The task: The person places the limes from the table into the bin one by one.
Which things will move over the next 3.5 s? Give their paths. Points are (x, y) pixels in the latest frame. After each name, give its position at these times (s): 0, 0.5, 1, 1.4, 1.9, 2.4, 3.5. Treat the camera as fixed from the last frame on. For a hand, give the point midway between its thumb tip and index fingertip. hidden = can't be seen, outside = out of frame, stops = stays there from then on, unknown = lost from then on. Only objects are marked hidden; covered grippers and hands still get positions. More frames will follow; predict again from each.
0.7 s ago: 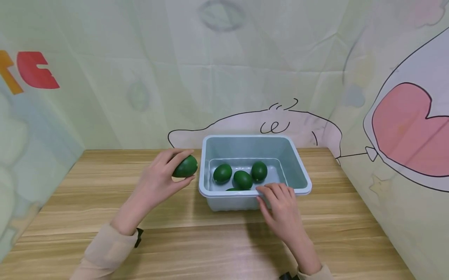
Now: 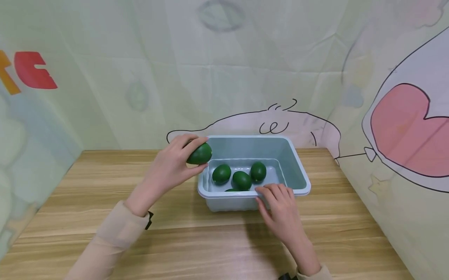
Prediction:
green lime: (200, 153) (215, 148) (223, 146) (225, 145) (227, 144) (230, 145) (256, 169)
left hand: (201, 153) (214, 148) (223, 146) (224, 146) (226, 145) (229, 146) unknown

